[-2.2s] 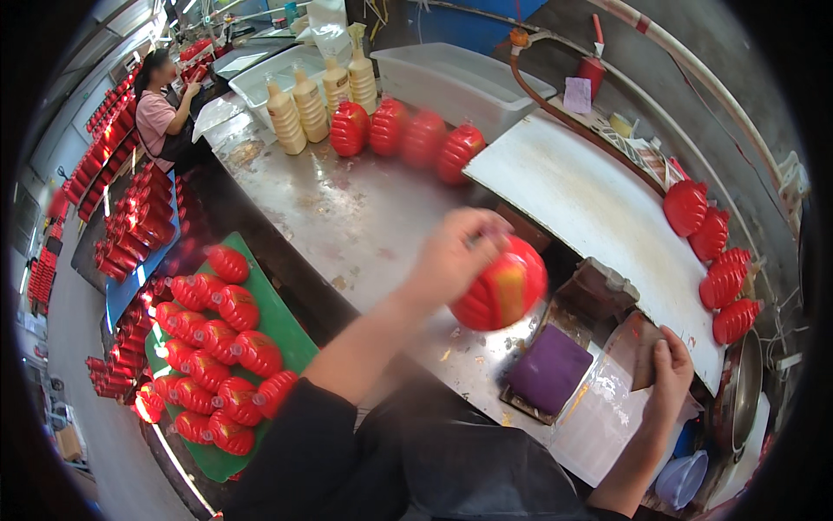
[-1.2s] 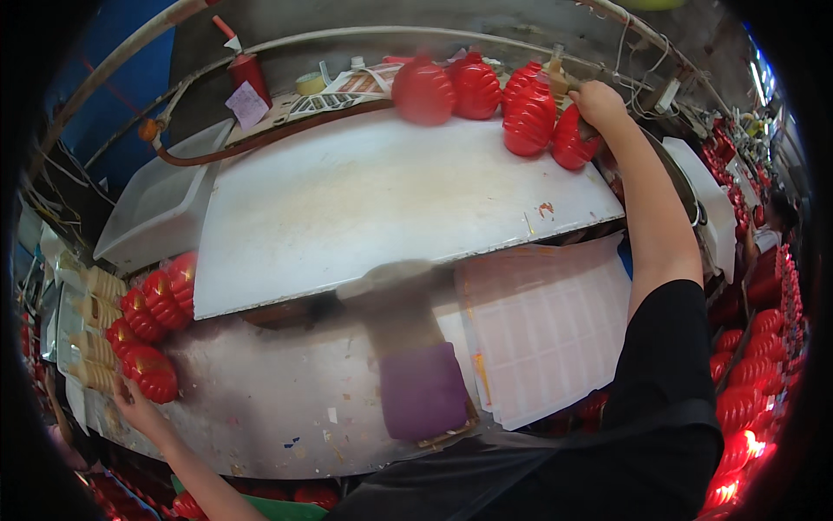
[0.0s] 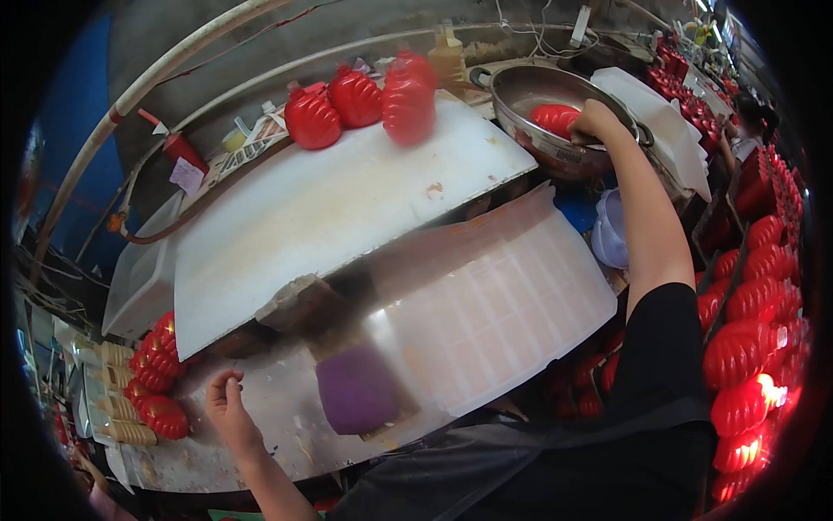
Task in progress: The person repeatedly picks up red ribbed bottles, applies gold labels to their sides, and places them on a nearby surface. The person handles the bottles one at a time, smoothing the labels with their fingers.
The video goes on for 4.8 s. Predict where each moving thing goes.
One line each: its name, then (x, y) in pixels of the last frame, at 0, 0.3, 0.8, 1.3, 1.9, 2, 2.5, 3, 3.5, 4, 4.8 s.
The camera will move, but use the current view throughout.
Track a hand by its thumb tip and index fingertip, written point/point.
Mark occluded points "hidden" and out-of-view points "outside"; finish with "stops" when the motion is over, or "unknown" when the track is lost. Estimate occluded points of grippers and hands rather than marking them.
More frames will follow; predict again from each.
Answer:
red ribbed bottle: (554, 122) (559, 102) (438, 193) (332, 356) stops
flat brown scraper: hidden hidden (543, 180) (458, 366) (517, 365) (512, 352) (463, 308) (522, 332) (516, 283) (575, 244) (677, 116)
translucent white cover sheet: (492, 302) (492, 302) (492, 302) (492, 302) (483, 286) (473, 279) (498, 266) (484, 271) (467, 234) (524, 224) (583, 134)
left hand: (229, 378)/(230, 370) (259, 385)/(259, 377) (336, 377)/(323, 344) (333, 358)/(294, 316) (320, 366)/(285, 339) (324, 369)/(287, 342) (326, 371)/(287, 344) (328, 373)/(289, 344) (331, 369)/(292, 341) (333, 367)/(292, 339) (325, 372)/(284, 341)
right hand: (574, 128)/(582, 123) (589, 92)/(585, 102) (488, 118)/(498, 125) (402, 348)/(406, 334) (484, 331)/(486, 327) (483, 304)/(488, 300) (439, 277)/(432, 262) (507, 315)/(506, 307) (494, 251)/(501, 250) (550, 194)/(553, 188) (651, 51)/(638, 50)

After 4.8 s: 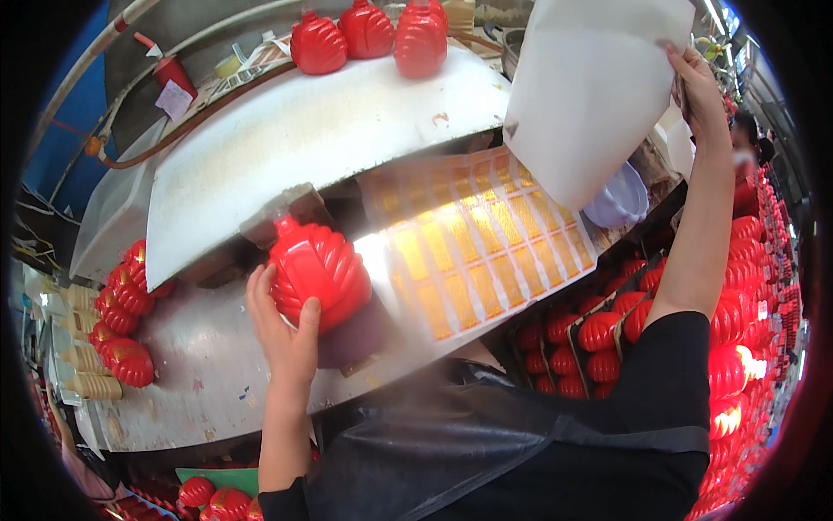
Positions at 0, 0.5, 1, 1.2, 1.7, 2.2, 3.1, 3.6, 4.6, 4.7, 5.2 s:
flat brown scraper: (679, 98) (684, 81) (692, 83) (693, 81) (714, 104) (627, 98) (443, 262) (417, 226) (383, 299) (379, 306) (383, 282)
translucent white cover sheet: (592, 91) (572, 74) (573, 74) (555, 72) (681, 68) (635, 108) stops
gold label with Chinese characters: hidden (476, 149) (428, 131) (385, 98) (317, 182) (346, 224) (294, 280) (329, 219) (315, 275) (314, 277) (319, 271)
left hand: (311, 295)/(269, 260) (457, 180)/(413, 135) (431, 126)/(426, 126) (386, 97)/(381, 97) (317, 185)/(318, 179) (348, 225)/(343, 220) (296, 284)/(293, 274) (299, 285)/(284, 282) (297, 258)/(278, 235) (308, 271)/(286, 236) (337, 286)/(287, 233)
right hand: (665, 39)/(653, 36) (657, 19)/(634, 11) (672, 22)/(658, 20) (683, 33)/(677, 34) (721, 93)/(717, 86) (622, 69)/(615, 65) (375, 226)/(364, 226) (340, 190)/(343, 197) (346, 315)/(326, 289) (339, 283)/(316, 251) (332, 255)/(304, 227)

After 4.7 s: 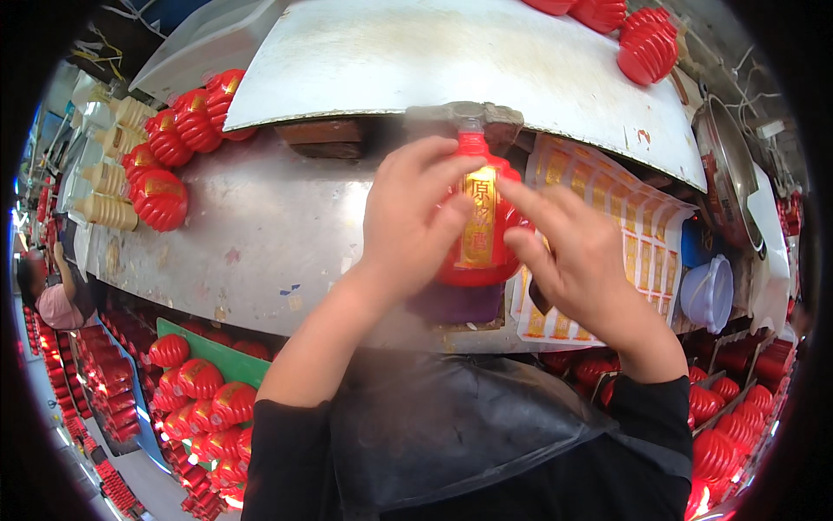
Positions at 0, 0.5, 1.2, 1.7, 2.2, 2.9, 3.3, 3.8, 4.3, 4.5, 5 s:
flat brown scraper: (540, 293) (550, 267) (545, 288) (523, 298) (524, 301) (526, 310) (520, 312) (525, 311) (518, 314) stops
gold label with Chinese characters: (478, 216) (480, 211) (476, 206) stops
left hand: (469, 204)/(465, 150) (484, 236)/(463, 148) (463, 284)/(429, 170) (471, 211)/(433, 150) (466, 215)/(430, 150) (472, 232)/(439, 160) unknown
right hand: (504, 240)/(501, 191) (508, 204)/(492, 154) (507, 216)/(507, 165) (476, 225)/(502, 152) (482, 228)/(504, 153) (494, 253)/(509, 163) (493, 249)/(508, 167) (492, 244)/(508, 166) (490, 233)/(513, 166) stops

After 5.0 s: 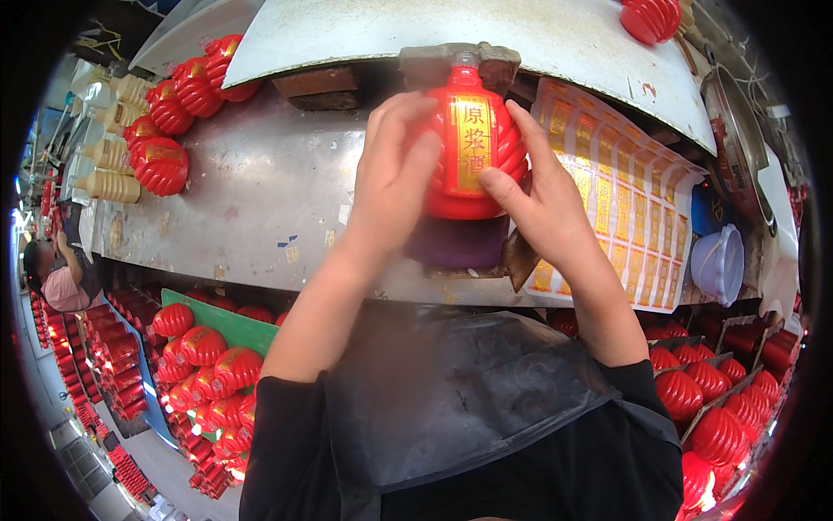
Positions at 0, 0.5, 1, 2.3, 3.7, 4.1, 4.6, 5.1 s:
red ribbed bottle: (467, 150) (468, 150) (466, 150) (466, 145) (473, 177) stops
flat brown scraper: (519, 259) (537, 215) (534, 217) (493, 217) (545, 231) (558, 209) (511, 123) (533, 112)
gold label with Chinese characters: (472, 145) (472, 144) (471, 146) (468, 143) (477, 187) stops
left hand: (440, 143)/(428, 101) (480, 169)/(431, 93) (473, 163)/(428, 91) (447, 145)/(429, 91) (466, 136)/(458, 85) (478, 163)/(454, 83) (484, 185)/(450, 80) (480, 134)/(458, 80)
right hand: (486, 167)/(511, 108) (486, 139)/(469, 99) (482, 140)/(466, 98) (499, 247)/(490, 241) (491, 137)/(489, 109) (524, 106)/(500, 111) (527, 121)/(525, 88) (538, 129)/(545, 100)

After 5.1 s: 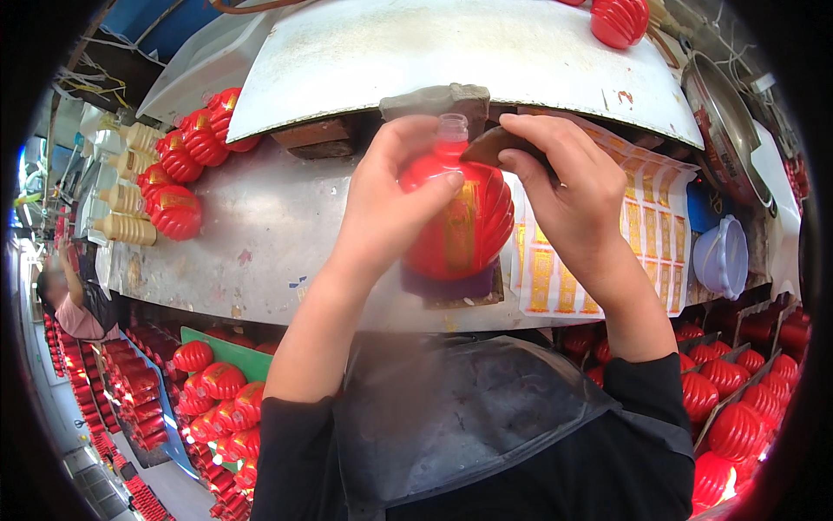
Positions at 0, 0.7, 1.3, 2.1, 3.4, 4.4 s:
red ribbed bottle: (456, 215) (449, 182) (447, 185) (453, 195) (456, 218) (451, 186)
flat brown scraper: (501, 147) (506, 188) (509, 217) (521, 166) (526, 184) (444, 250)
gold label with Chinese characters: (458, 224) (449, 182) (452, 181) (458, 193) (458, 233) (455, 184)
left hand: (456, 174)/(435, 124) (406, 139)/(416, 129) (430, 202)/(402, 151) (445, 149)/(427, 120) (430, 170)/(433, 134) (408, 132)/(423, 128)
right hand: (510, 162)/(509, 135) (452, 274)/(439, 269) (509, 230)/(501, 206) (500, 119)/(486, 126) (520, 124)/(496, 143) (467, 264)/(454, 260)

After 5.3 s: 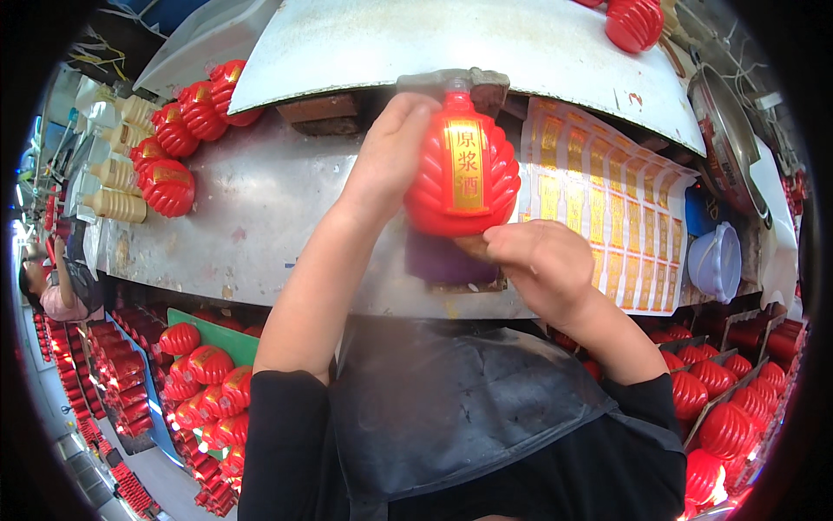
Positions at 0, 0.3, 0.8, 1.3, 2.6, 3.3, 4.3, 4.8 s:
red ribbed bottle: (461, 169) (456, 175) (469, 194) (477, 211) (197, 182) (193, 169) stops
red ribbed bottle: (634, 23) (634, 23) (634, 23) (634, 23) (628, 28) (736, 127) (738, 102) (519, 198)
flat brown scraper: (476, 246) (477, 153) (495, 136) (545, 159) (651, 29) (750, 174) (764, 173) (588, 213)
gold label with Chinese characters: (465, 165) (467, 167) (471, 188) (444, 253) (205, 170) hidden (210, 159) (210, 159)
left hand: (423, 108)/(439, 111) (426, 108)/(439, 113) (443, 135)/(454, 134) (507, 152)/(486, 118) (158, 165)/(147, 166) (215, 144)/(215, 131) (420, 199)/(433, 176) (514, 235)/(529, 166)
right hand: (499, 249)/(491, 240) (492, 154)/(486, 129) (507, 132)/(502, 95) (549, 168)/(551, 142) outside (758, 142)/(752, 149) (773, 125)/(767, 130) (534, 130)/(533, 138)

